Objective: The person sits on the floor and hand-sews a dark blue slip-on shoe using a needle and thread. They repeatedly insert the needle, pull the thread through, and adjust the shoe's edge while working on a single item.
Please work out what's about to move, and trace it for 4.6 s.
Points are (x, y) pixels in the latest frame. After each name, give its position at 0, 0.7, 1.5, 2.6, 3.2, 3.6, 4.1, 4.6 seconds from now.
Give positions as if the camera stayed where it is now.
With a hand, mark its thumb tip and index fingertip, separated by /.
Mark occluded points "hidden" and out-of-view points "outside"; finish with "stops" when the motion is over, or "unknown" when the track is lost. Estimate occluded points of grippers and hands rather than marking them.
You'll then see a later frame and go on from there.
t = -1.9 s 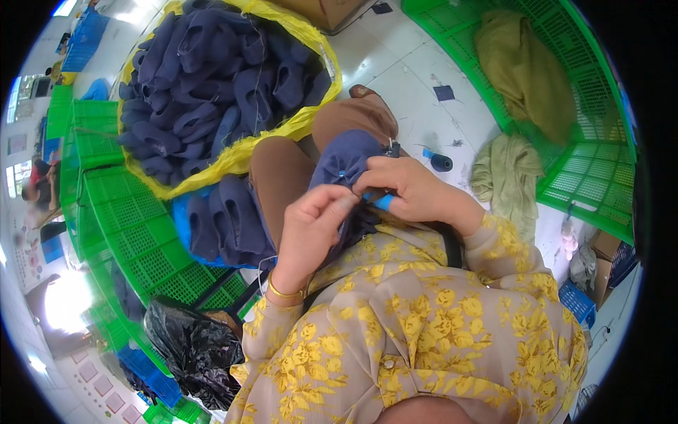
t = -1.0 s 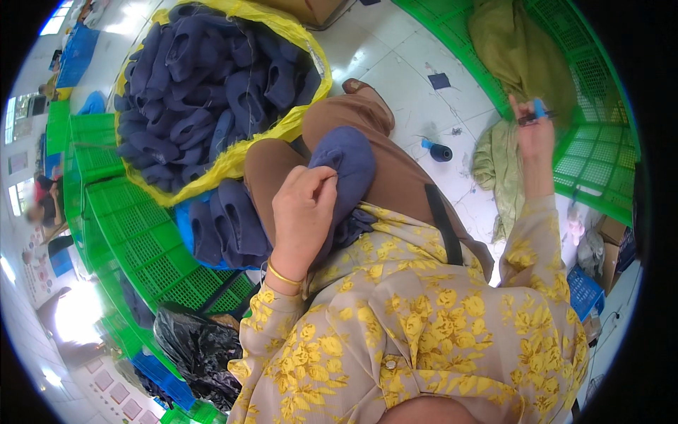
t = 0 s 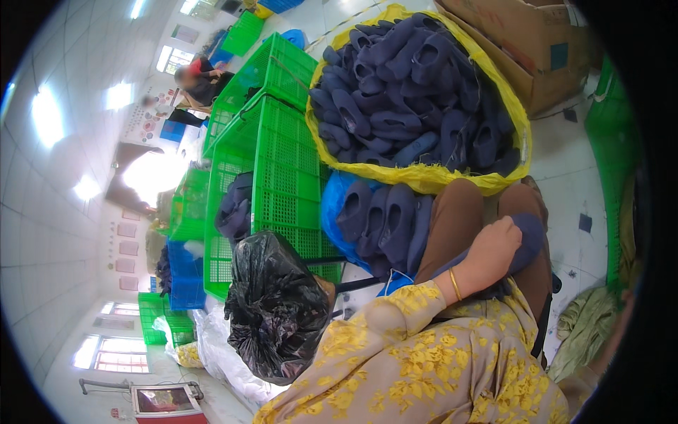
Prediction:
dark blue slip-on shoe: (519, 242) (497, 252) (496, 248) hidden hidden hidden hidden hidden
dark blue slip-on shoe: hidden hidden hidden (398, 187) (502, 242) stops
dark blue fabric bow: hidden hidden hidden hidden (525, 278) (510, 273) (507, 277) (497, 290)
black thread snips: hidden (521, 249) (560, 247) (545, 275) (560, 290) (549, 298) (548, 281) (553, 283)
left hand: (516, 245)/(515, 242) (500, 239)/(499, 242) (470, 277)/(471, 267) (406, 225)/(407, 213) (484, 275)/(491, 258) (508, 263)/(509, 259) (505, 281)/(510, 270) (493, 294)/(499, 280)
right hand: (630, 273)/(632, 268) (518, 269)/(520, 256) (554, 250)/(554, 250) (533, 275)/(533, 268) (535, 287)/(536, 279) (518, 302)/(519, 287) (514, 298)/(520, 286) (527, 308)/(521, 289)

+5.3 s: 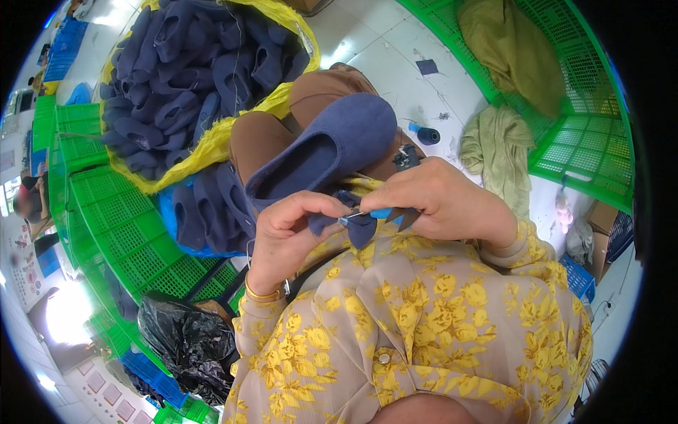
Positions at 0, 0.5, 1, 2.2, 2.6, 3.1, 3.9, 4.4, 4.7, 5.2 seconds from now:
dark blue fabric bow: (344, 223) (342, 219) (347, 216) (346, 229) (349, 236) (353, 241) (362, 231) (336, 217) (327, 212) (334, 194)
black thread snips: (405, 196) (401, 198) (397, 195) (402, 205) (401, 218) (397, 213) (390, 193) (382, 208) (374, 226) hidden
sewing needle with thread: (355, 215) (353, 212) (354, 209) (353, 222) (357, 230) (357, 236) (365, 225) hidden hidden hidden
left hand: (341, 230)/(337, 214) (340, 225)/(334, 210) (344, 222)/(342, 205) (339, 237)/(332, 226) (337, 242)/(339, 229) (348, 243)/(350, 232) (355, 235)/(353, 221) (345, 219)/(344, 208) (342, 214)/(341, 204) (323, 196)/(324, 198)
right hand: (406, 214)/(367, 206) (405, 213)/(365, 208) (400, 209)/(360, 203) (407, 217)/(366, 215) (408, 223)/(370, 225) (404, 231)/(366, 230) (384, 229)/(369, 219) (371, 213)/(360, 208) (364, 221)/(348, 219) unknown

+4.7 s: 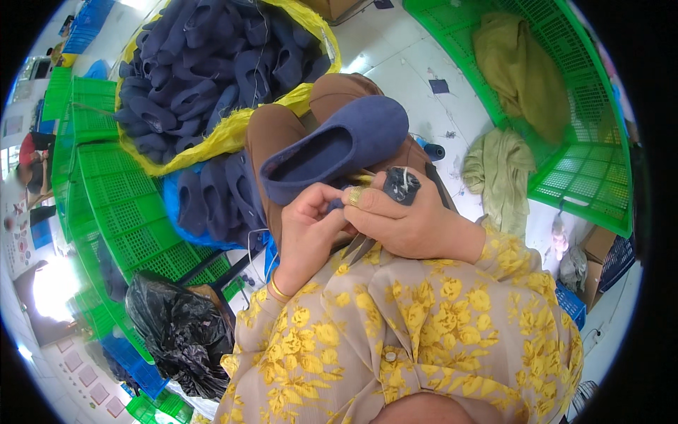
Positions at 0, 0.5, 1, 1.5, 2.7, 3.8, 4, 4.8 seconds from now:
dark blue fabric bow: (336, 205) (344, 189) (375, 170) (371, 139) (364, 148) (351, 162) stops
black thread snips: (381, 217) (619, 129) (440, 174) (410, 143) (399, 152) (409, 159) (406, 155) (407, 161)
sewing needle with thread: hidden hidden hidden (377, 140) (369, 149) (361, 162) stops
left hand: (350, 208)/(350, 199) (334, 189)/(334, 192) (365, 171)/(361, 177) (343, 149)/(353, 149) (362, 145)/(356, 156) (344, 165)/(351, 155) stops

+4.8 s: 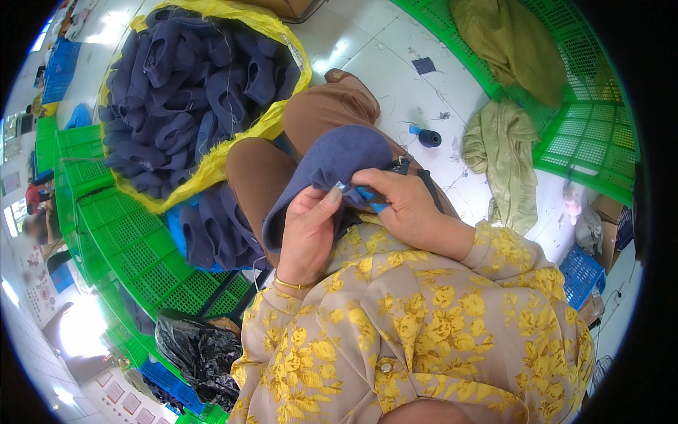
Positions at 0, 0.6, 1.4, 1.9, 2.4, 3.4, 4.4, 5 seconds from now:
dark blue fabric bow: (341, 188) (344, 182) (344, 189) (344, 195) (347, 196) (351, 183) (364, 181) (366, 180)
black thread snips: (398, 172) (386, 159) (572, 36) (449, 124) (390, 197) (369, 187) (393, 159) (393, 155)
sewing needle with thread: (349, 185) hidden hidden hidden (353, 194) hidden (368, 177) (372, 175)
left hand: (333, 190)/(341, 174) (346, 191)/(350, 178) (343, 192)/(343, 187) (340, 194)/(349, 180) (342, 201)/(349, 184) (352, 201)/(343, 195) (350, 185)/(355, 188) (350, 183)/(354, 186)
right hand: (377, 200)/(358, 183) (365, 183)/(353, 162) unknown

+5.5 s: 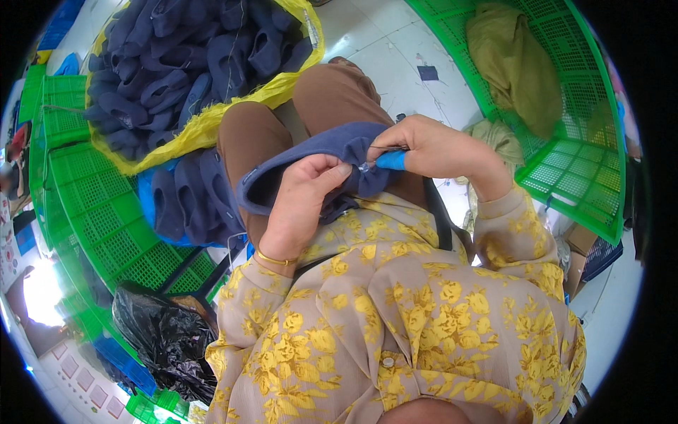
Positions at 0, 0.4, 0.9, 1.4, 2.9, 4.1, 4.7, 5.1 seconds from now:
dark blue slip-on shoe: hidden hidden hidden hidden (266, 162) (283, 154) stops
black thread snips: (394, 149) (396, 147) (382, 153) (377, 149) hidden (334, 172) (332, 175) (330, 176)
sewing needle with thread: (370, 163) (370, 163) hidden hidden hidden (309, 226) stops
left hand: (347, 166)/(351, 169) (354, 164)/(357, 170) (349, 163)/(352, 165) (349, 163)/(352, 165) (285, 217)/(280, 206) (298, 240)/(289, 231) (300, 239)/(292, 228) (301, 238)/(294, 228)
right hand: (387, 166)/(375, 164) (385, 163)/(373, 162) (369, 164)/(374, 147) (368, 158)/(361, 132) unknown

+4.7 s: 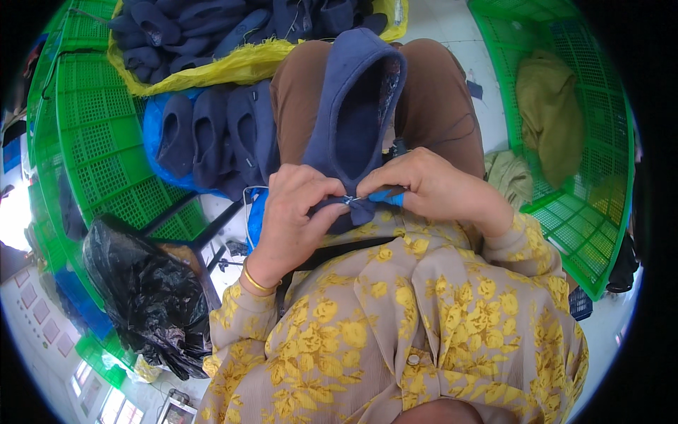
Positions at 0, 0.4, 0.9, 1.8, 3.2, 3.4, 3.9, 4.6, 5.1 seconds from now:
dark blue fabric bow: (347, 204) (347, 202) (350, 204) (326, 192) (348, 194) (348, 194) (347, 193) (350, 190) (342, 193)
black thread snips: (397, 152) (392, 152) (393, 155) (371, 182) (405, 167) (405, 167) (397, 162) hidden hidden
sewing needle with thread: (355, 198) (352, 197) (355, 197) hidden (359, 184) (359, 185) (357, 184) hidden hidden
left hand: (341, 209)/(338, 194) (341, 207)/(339, 195) (342, 208)/(341, 196) (338, 195)/(338, 183) (339, 200)/(337, 191) stops
right hand: (396, 194)/(362, 190) (388, 191)/(356, 190) (386, 194)/(362, 192) (359, 194)/(353, 191) (387, 198)/(372, 189) (387, 198)/(372, 189) (379, 192)/(364, 183) (371, 187)/(354, 165) (367, 188)/(344, 176)

